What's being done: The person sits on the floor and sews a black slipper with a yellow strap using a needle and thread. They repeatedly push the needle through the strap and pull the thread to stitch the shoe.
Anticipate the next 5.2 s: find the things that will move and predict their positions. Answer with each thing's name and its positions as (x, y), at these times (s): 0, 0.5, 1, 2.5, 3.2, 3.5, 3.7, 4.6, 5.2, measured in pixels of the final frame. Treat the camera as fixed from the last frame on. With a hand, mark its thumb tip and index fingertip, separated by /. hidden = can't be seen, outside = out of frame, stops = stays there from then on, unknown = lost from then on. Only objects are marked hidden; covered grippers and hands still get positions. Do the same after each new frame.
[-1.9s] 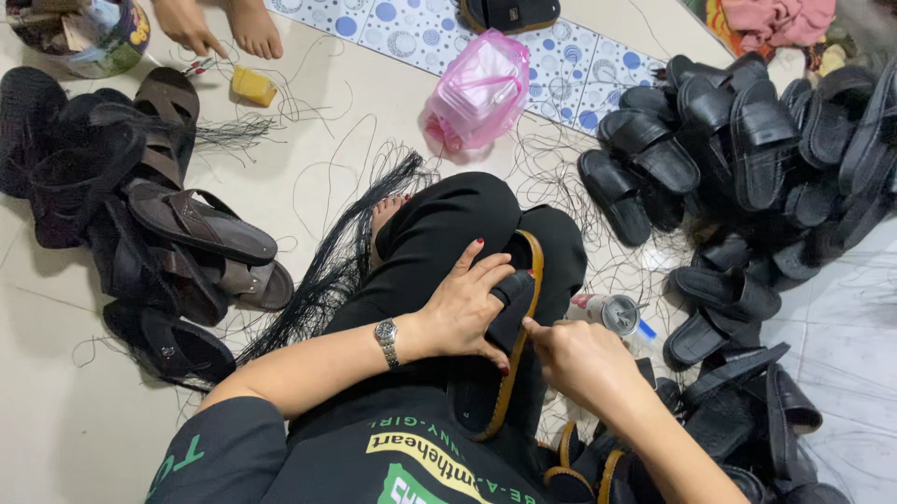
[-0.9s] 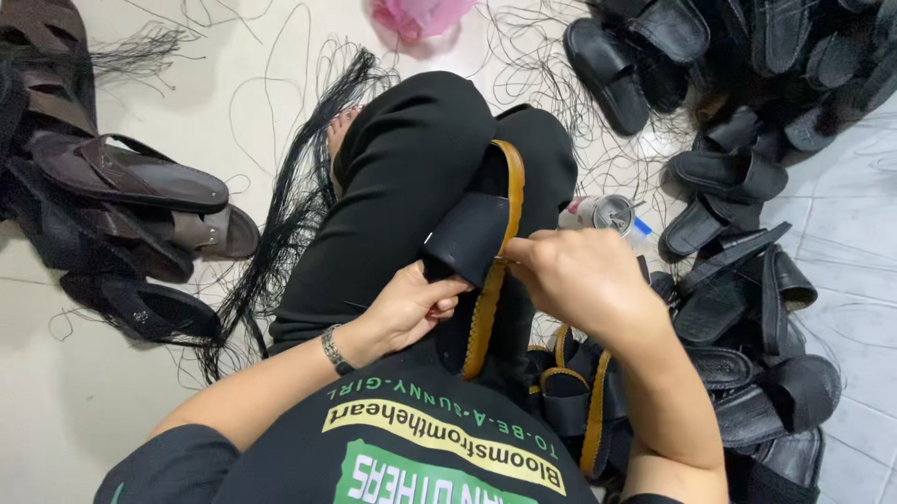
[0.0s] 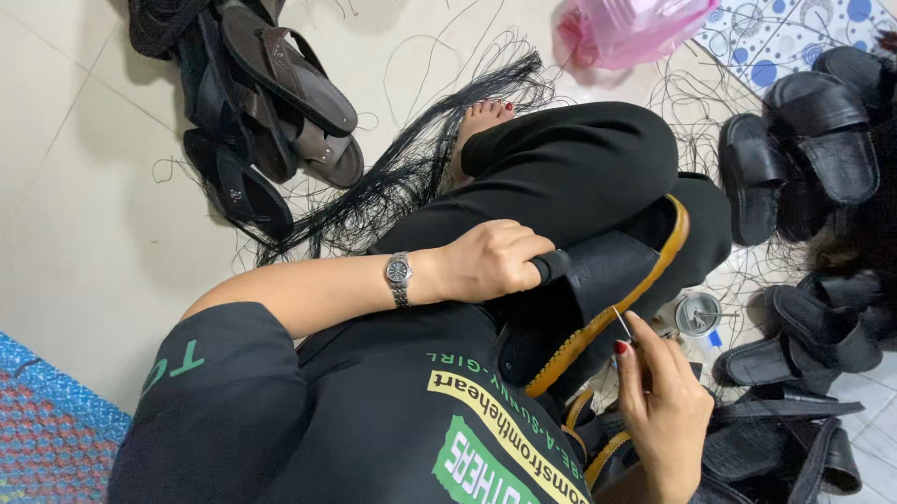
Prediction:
wooden-handled stitching awl: (626, 328) (650, 329) (646, 325) (641, 353) (644, 386) (650, 379) (652, 382) (656, 365) (664, 371)
black sewing thread: (521, 262) (503, 234) (538, 275) (620, 319) (630, 320) (635, 320) (637, 320) (628, 327) (638, 325)
left hand: (535, 250)/(528, 268) (446, 189)/(433, 171) (521, 275)/(519, 263) (520, 276)/(519, 269) (526, 273)/(501, 281) (531, 272)/(501, 282) (530, 272)/(500, 284) (490, 304)/(503, 276) (557, 292)/(511, 276)
right hand: (628, 346)/(630, 316) (660, 363)/(660, 323) (670, 365)/(653, 320) (624, 337)/(632, 327) (652, 375)/(641, 342) (661, 365)/(654, 328) (644, 365)/(655, 327) (622, 338)/(653, 309) (636, 332)/(636, 332)

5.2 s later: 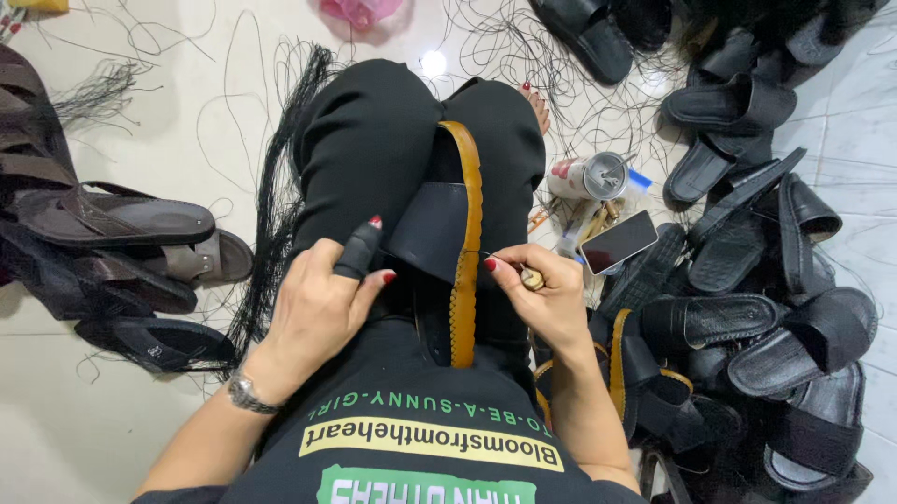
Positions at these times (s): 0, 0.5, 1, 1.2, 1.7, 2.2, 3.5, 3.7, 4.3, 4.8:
black slipper with yellow sole: (442, 241) (453, 234) (438, 237) (432, 241) (432, 253) (440, 251) (445, 231) (457, 219) (436, 223) (439, 243)
wooden-handled stitching awl: (530, 277) (483, 299) (464, 306) (456, 308) (466, 323) (500, 276) (494, 239) (490, 236) (477, 225) (470, 253)
black sewing thread: (484, 253) hidden hidden hidden hidden hidden hidden hidden (391, 273) hidden
left hand: (392, 276)/(353, 286) (423, 335)/(394, 334) (434, 337)/(397, 336) (412, 330)/(378, 339) (382, 351)/(351, 357) (362, 272)/(273, 167) (446, 303)/(405, 245) (438, 323)/(412, 292) (355, 309)/(355, 284) (442, 314)/(356, 210)
right hand: (487, 260)/(487, 260) (441, 301)/(504, 217) (451, 293)/(481, 230) (446, 296)/(472, 234) (433, 322)/(475, 246) (518, 297)/(492, 261) (504, 258)/(497, 237) (523, 224)/(508, 211) (493, 238)/(480, 224) (507, 275)/(483, 251)

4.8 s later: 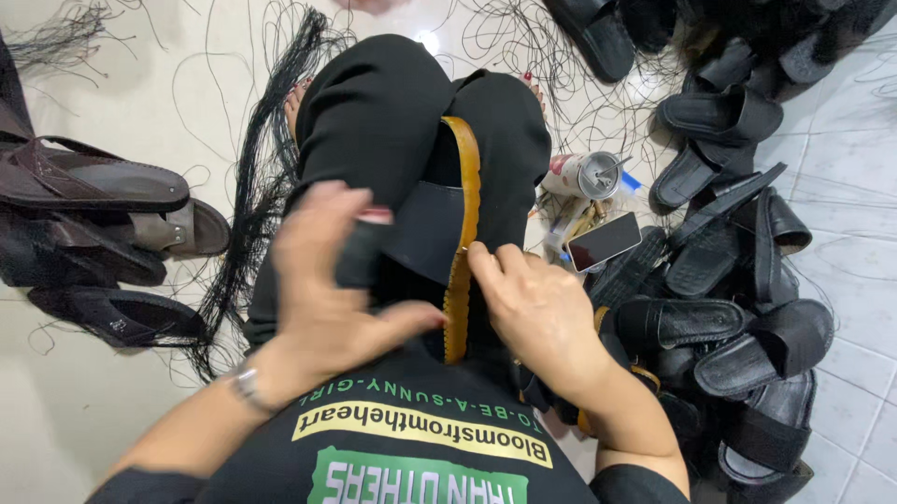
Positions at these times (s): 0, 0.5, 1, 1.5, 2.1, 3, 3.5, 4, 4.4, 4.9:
wooden-handled stitching awl: (469, 251) (512, 262) (508, 262) (508, 266) (482, 250) (476, 250) (550, 299) (513, 278) (861, 305) (680, 241)
black sewing thread: hidden hidden hidden hidden hidden hidden (492, 269) (475, 261) (501, 256) (497, 250)
left hand: (441, 313)/(359, 201) (435, 313)/(420, 207) (452, 306)/(448, 189) (450, 306)/(455, 192) (415, 299)/(390, 230) (431, 277)/(430, 263) (322, 262)/(313, 243) (343, 267)/(332, 244) (162, 276)/(138, 257) (360, 303)/(360, 270)
right hand: (505, 275)/(484, 249) (535, 281)/(501, 244) (524, 281)/(488, 248) (512, 289)/(480, 248) (503, 272)/(477, 244) (494, 261)/(486, 248) (513, 313)/(524, 283) (504, 273)/(506, 252) (822, 271)/(857, 298) (678, 240)/(684, 224)

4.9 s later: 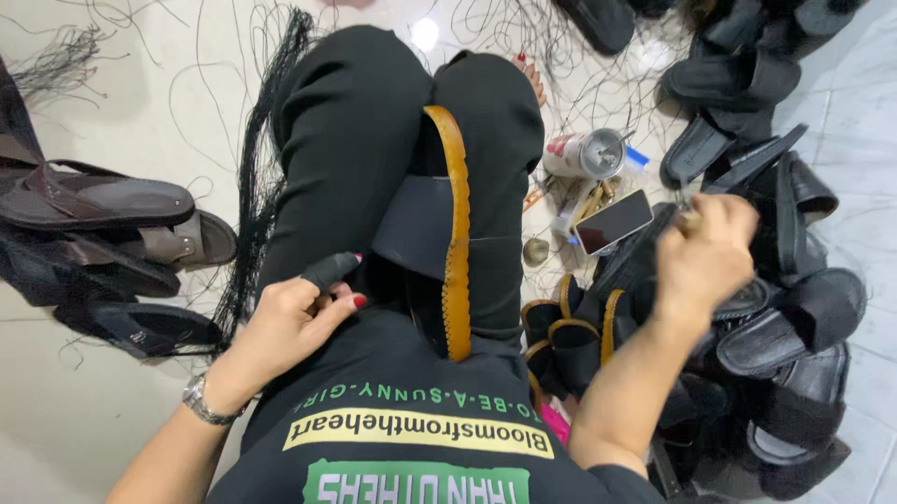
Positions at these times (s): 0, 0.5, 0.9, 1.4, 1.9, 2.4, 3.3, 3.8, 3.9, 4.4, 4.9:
black slipper with yellow sole: (430, 231) (430, 231) (430, 231) (430, 231) (430, 231) (430, 231) (438, 237) (443, 235) (444, 235) (451, 235) (440, 236)
wooden-handled stitching awl: (687, 218) (672, 241) (754, 381) (553, 270) (542, 262) (529, 253) (586, 252) (508, 251) (508, 251) (482, 243) (491, 254)
black sewing thread: (493, 239) (494, 244) (496, 247) (499, 239) (489, 249) (475, 240) hidden hidden hidden hidden hidden
left hand: (357, 301)/(355, 268) (362, 318)/(365, 285) (354, 298)/(364, 276) (353, 293)/(360, 274) (360, 327)/(378, 310) (378, 341)/(333, 362) (424, 307)/(408, 185) (450, 300)/(437, 180) (450, 299)/(439, 180) (463, 288)/(454, 180) (365, 345)/(369, 329)
right hand: (685, 218)/(690, 199) (639, 225)/(637, 220) (712, 379)/(701, 332) (545, 239)/(546, 233) (545, 277)/(550, 245) (479, 232)/(488, 242) (583, 276)/(587, 224) (516, 275)/(482, 239) (520, 280)/(483, 238) (493, 262)/(474, 235) (495, 261)/(483, 251)

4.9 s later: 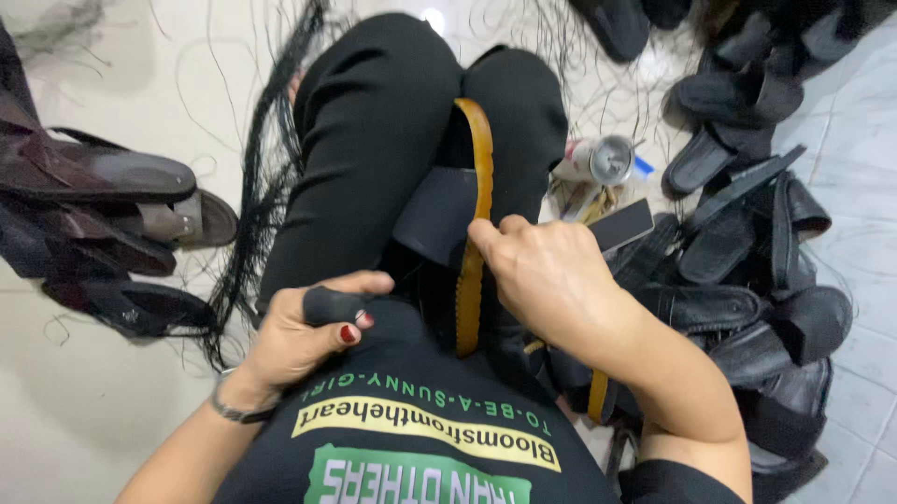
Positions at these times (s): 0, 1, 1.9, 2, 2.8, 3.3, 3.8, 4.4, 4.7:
black slipper with yellow sole: (450, 225) (448, 223) (448, 223) (448, 223) (448, 223) (453, 220) (460, 220) (474, 204) (470, 213)
wooden-handled stitching awl: (503, 245) (523, 271) (749, 270) (783, 270) (522, 238) (531, 236) (534, 238) (521, 238) (513, 233)
left hand: (372, 331)/(376, 315) (345, 257)/(338, 236) (207, 243)/(192, 228) (356, 267)/(354, 228) (335, 288)/(313, 301) (432, 281)/(420, 155) (459, 296)/(462, 163) (485, 278)/(475, 171) (471, 288)/(464, 170)

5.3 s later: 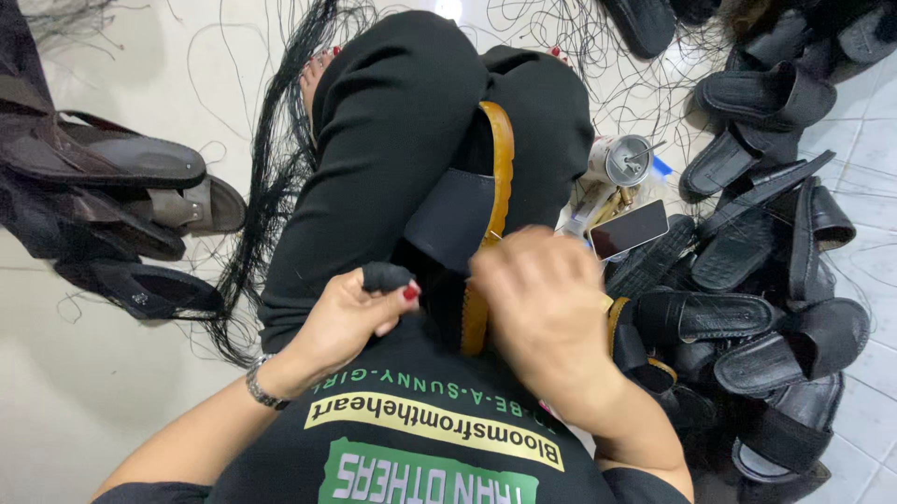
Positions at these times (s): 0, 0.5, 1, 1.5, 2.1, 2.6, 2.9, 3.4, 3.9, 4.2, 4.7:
wooden-handled stitching awl: (498, 238) (528, 257) (596, 300) (513, 277) (556, 274) (553, 264) (526, 246) (534, 254) hidden hidden hidden
black sewing thread: hidden hidden (518, 275) (490, 256) (501, 244) (497, 239) hidden hidden hidden hidden hidden
left hand: (416, 293)/(417, 285) (428, 282)/(424, 267) (364, 249)/(357, 230) (316, 248)/(311, 238) (388, 293)/(382, 274) (399, 307)/(362, 325) (277, 249)/(278, 288) (453, 296)/(461, 174) (445, 279)/(441, 209) (376, 326)/(379, 315) (450, 272)/(443, 265)
right hand: (480, 278)/(470, 260) (577, 298)/(549, 268) (547, 312)/(551, 319) (526, 261)/(523, 247) (529, 254)/(531, 234) (508, 239)/(508, 247) (532, 258)/(514, 221) (549, 280)/(506, 228) (517, 251)/(507, 234) (526, 258)/(515, 250) (524, 243)/(523, 243)

